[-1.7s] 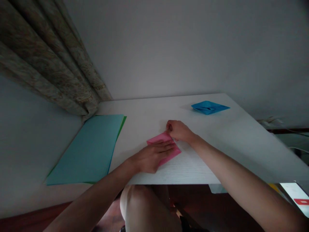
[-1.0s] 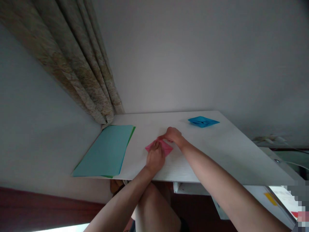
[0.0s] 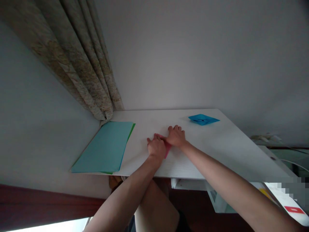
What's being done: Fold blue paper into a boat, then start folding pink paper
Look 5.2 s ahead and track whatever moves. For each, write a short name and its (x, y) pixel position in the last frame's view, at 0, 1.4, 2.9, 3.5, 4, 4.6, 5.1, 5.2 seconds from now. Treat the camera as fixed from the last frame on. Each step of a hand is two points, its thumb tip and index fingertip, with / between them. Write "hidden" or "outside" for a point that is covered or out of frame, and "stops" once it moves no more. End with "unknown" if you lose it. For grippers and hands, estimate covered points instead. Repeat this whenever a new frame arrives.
left hand: (160, 142)/(161, 136) (154, 142)/(158, 138) (163, 150)/(165, 148) (161, 149)/(165, 146) stops
right hand: (160, 136)/(170, 130) (158, 140)/(155, 139) (165, 132)/(173, 122) (164, 140)/(174, 127) (162, 151)/(173, 133) (162, 153)/(175, 131) (164, 154)/(174, 130) (163, 150)/(176, 128)

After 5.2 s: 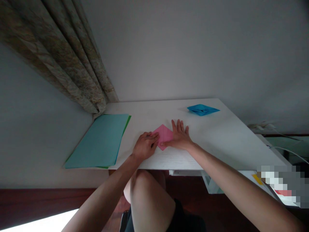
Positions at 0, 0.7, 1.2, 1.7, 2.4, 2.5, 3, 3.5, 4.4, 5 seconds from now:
left hand: (157, 141)/(161, 138) (158, 141)/(161, 136) (157, 142)/(161, 136) (158, 144)/(160, 136) (156, 143)/(160, 137) (156, 143)/(159, 135) (156, 142)/(156, 130) (159, 146)/(156, 131) (157, 147)/(158, 134) (150, 141)/(159, 133)
right hand: (161, 143)/(174, 120) (162, 124)/(178, 112) (162, 133)/(176, 117) (161, 148)/(174, 123) (159, 148)/(171, 122) (159, 148)/(171, 122) (159, 143)/(171, 121) (163, 127)/(177, 114) (161, 128)/(176, 115) (163, 126)/(175, 113)

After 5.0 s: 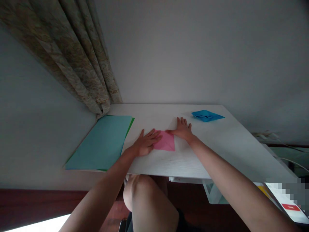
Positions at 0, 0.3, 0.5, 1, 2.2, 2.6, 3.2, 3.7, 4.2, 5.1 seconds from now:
pink folded paper: (164, 140) (160, 133) (160, 131) (160, 133) (165, 132) (165, 134) (166, 131) (166, 131) (163, 130) (164, 133)
left hand: (153, 145)/(163, 137) (148, 128)/(155, 123) (153, 124)/(155, 123) (157, 130)/(159, 124) (161, 126)/(161, 127) (160, 128)/(161, 131) (164, 125)/(159, 133) (161, 122)/(159, 133) (163, 127)/(160, 129) (163, 127)/(157, 134)
right hand: (166, 129)/(178, 117) (167, 131)/(170, 124) (165, 129)/(167, 124) (165, 130)/(167, 127) (164, 124)/(168, 128) (166, 125)/(168, 130) (168, 120)/(168, 126) (168, 120)/(169, 126) (162, 128)/(163, 130) (167, 120)/(168, 126)

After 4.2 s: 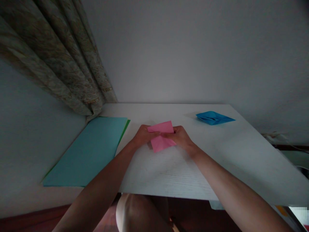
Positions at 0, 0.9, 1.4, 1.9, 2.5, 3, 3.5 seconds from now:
pink folded paper: (162, 136) (164, 141) (164, 145) (163, 148) (161, 135) (156, 129) (158, 125)
left hand: (163, 133)/(158, 135) (162, 134)/(155, 141) (163, 139)/(152, 144) (164, 141)/(152, 145) (162, 133)/(158, 135) (156, 125)/(152, 131) (149, 119)/(149, 125)
right hand: (161, 135)/(162, 135) (167, 125)/(169, 131) (162, 135)/(163, 136) (161, 135)/(163, 139) (160, 134)/(161, 130) (165, 132)/(168, 126) (172, 128)/(172, 124)

